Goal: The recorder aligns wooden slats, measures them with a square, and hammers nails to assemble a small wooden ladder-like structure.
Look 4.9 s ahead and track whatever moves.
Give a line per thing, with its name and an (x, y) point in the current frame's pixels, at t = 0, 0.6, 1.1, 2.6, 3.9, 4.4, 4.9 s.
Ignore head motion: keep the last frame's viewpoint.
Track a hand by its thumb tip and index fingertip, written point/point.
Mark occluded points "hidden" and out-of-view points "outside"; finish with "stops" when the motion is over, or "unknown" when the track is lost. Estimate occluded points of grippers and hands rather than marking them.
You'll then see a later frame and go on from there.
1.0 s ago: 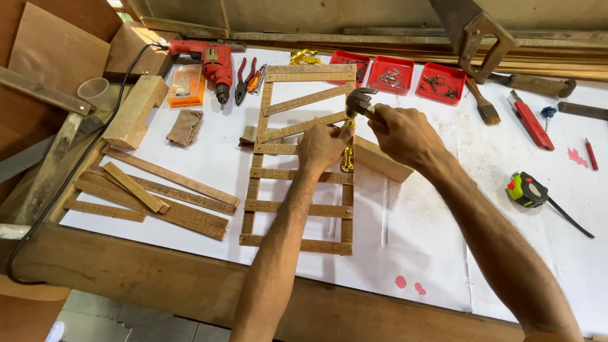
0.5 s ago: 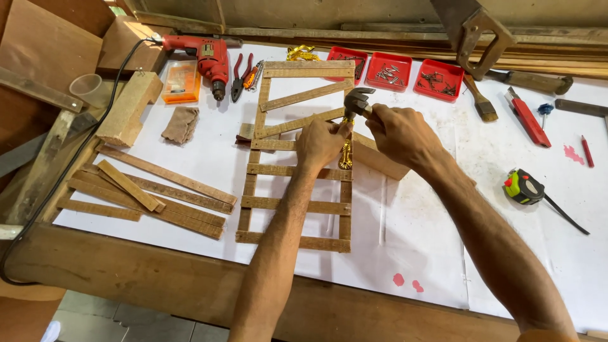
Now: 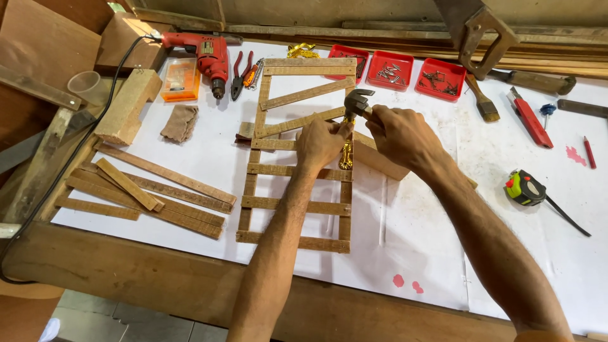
claw hammer with wooden handle: (388, 126) (399, 126) (437, 156) (434, 164) stops
wooden ladder-like slat frame: (300, 157) (307, 158) (312, 156) (328, 167) (358, 175) (362, 172) (357, 171)
thick wooden support block: (374, 156) (374, 156) (374, 156) (370, 156) (372, 154) (373, 154) (360, 151)
left hand: (354, 127)/(340, 147) (351, 129)/(342, 149) (344, 153)/(340, 126) (355, 120)/(361, 121) (329, 136)/(326, 136) (338, 132)/(327, 121) (337, 136)/(336, 114)
right hand: (373, 125)/(373, 126) (379, 122)/(384, 118) (407, 143)/(414, 139) (394, 158)/(394, 142) (399, 167)/(398, 156) (404, 191)/(404, 179) (380, 144)/(373, 141)

